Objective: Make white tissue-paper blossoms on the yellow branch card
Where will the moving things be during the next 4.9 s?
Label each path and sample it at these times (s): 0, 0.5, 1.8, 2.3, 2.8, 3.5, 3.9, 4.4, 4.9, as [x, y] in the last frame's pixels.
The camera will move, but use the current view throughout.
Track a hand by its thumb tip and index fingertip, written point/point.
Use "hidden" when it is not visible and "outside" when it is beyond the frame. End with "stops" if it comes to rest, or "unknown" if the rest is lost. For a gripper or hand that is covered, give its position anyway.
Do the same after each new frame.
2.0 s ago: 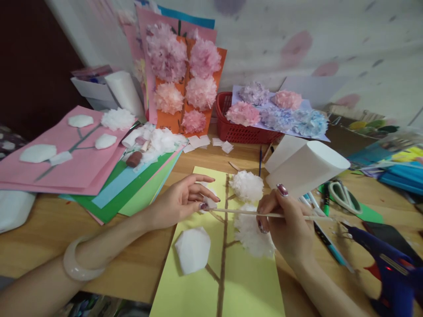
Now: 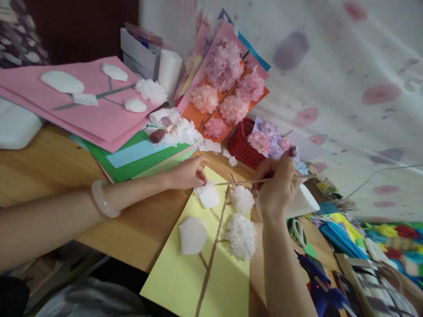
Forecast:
thin wooden stick: [254, 181] [231, 170] [247, 157] [261, 185] [256, 198] [254, 203] stops
left hand: [203, 184]/[210, 165] [203, 184]/[211, 169] [196, 199]/[214, 173] [195, 200]/[212, 175] [190, 127]/[186, 128] [187, 128]/[186, 128] [187, 126]/[187, 126] [184, 119]/[182, 121] unknown
right hand: [289, 150]/[255, 183] [238, 140]/[227, 174] [254, 128]/[241, 161] [254, 181]/[253, 184] [250, 201]/[250, 197] [251, 201]/[248, 199] stops

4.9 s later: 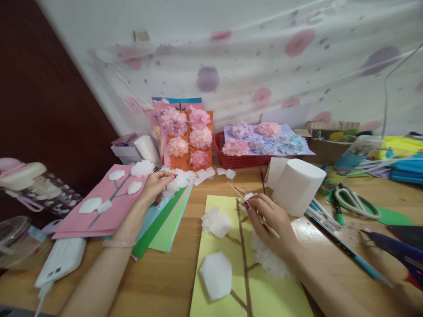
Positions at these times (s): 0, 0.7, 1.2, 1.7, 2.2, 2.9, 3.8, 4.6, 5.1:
thin wooden stick: [253, 210] [254, 212] [254, 213] [274, 223] [224, 203] [198, 194] [210, 189] [206, 188] [208, 179]
right hand: [250, 208]/[245, 210] [248, 209]/[244, 211] [248, 209]/[244, 210] [276, 199]/[262, 222] [214, 183]/[220, 209] [183, 182]/[201, 198] [199, 169]/[206, 182] [193, 169]/[202, 184] [197, 154]/[206, 176]

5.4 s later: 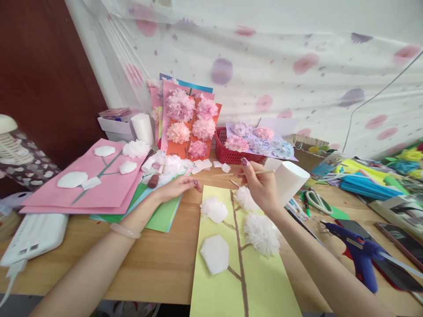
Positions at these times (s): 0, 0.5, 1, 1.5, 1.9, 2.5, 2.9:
thin wooden stick: [251, 173] [274, 198] [270, 203] [270, 201] [267, 202] [278, 207] [299, 228]
small white tissue piece: hidden hidden [166, 162] [187, 166] [193, 175] [237, 207] [254, 225]
left hand: [200, 184]/[199, 187] [206, 190]/[200, 194] [172, 163]/[164, 165] [193, 156]/[181, 166] [194, 158]/[184, 171] [241, 187]/[228, 204] [265, 212]/[242, 224]
right hand: [242, 159]/[235, 176] [273, 190]/[263, 197] [271, 197]/[262, 202] [268, 197]/[259, 200] [266, 199]/[257, 202] [245, 202]/[245, 199] [251, 214]/[251, 219]

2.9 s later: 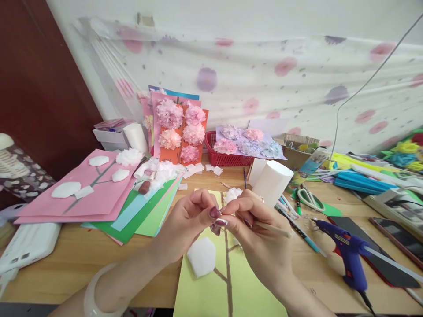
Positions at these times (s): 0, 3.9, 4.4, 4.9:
small white tissue piece: [219, 222] [190, 210] [194, 213] [198, 226]
left hand: [223, 209]/[211, 223] [191, 208]/[189, 200] [192, 210]/[190, 203] [199, 224]/[200, 214]

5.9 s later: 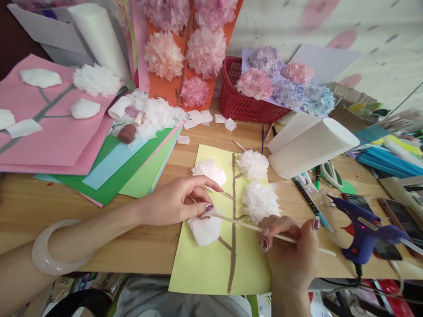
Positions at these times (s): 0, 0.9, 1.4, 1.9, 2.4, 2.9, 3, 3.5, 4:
thin wooden stick: [270, 233] [271, 237] [275, 237] [282, 180] [248, 162] [229, 148] [220, 145] [203, 139] [294, 129]
small white tissue piece: [210, 213] [213, 210] [213, 200] [199, 174] [200, 175] [196, 177] [196, 178] [191, 176] hidden
left hand: [212, 210]/[220, 194] [212, 208]/[221, 192] [212, 198]/[217, 183] [202, 170]/[199, 156] [202, 171]/[201, 156] [198, 184]/[206, 155] [198, 184]/[207, 155] [197, 185]/[205, 149] [196, 179]/[206, 158]
right hand: [313, 220]/[265, 238] [323, 225]/[274, 245] [318, 230]/[266, 240] [353, 139]/[282, 183] [243, 124]/[227, 171] [209, 118]/[218, 161] [198, 115]/[212, 157] [185, 109]/[201, 149] [300, 124]/[263, 160]

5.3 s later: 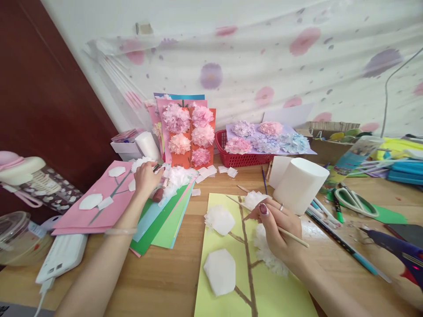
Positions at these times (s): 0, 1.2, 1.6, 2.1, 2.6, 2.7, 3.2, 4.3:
thin wooden stick: [266, 219] [253, 221] [256, 219] [257, 215] [255, 218] [255, 218] [256, 215] [249, 218]
small white tissue piece: [161, 169] [212, 230] [214, 231] [214, 227] [213, 229] [212, 226] [213, 222] [210, 217]
left hand: [163, 171]/[161, 169] [213, 228]/[218, 211] [215, 234]/[219, 211] [215, 226]/[218, 209] [216, 227]/[220, 211] [216, 225]/[220, 211] [216, 220]/[219, 210] [211, 217]/[211, 208]
right hand: [261, 209]/[252, 222] [262, 195]/[253, 227] [262, 192]/[253, 224] [268, 191]/[259, 219] [264, 192]/[256, 224] [264, 191]/[254, 223] [264, 190]/[254, 217] [253, 200]/[242, 223]

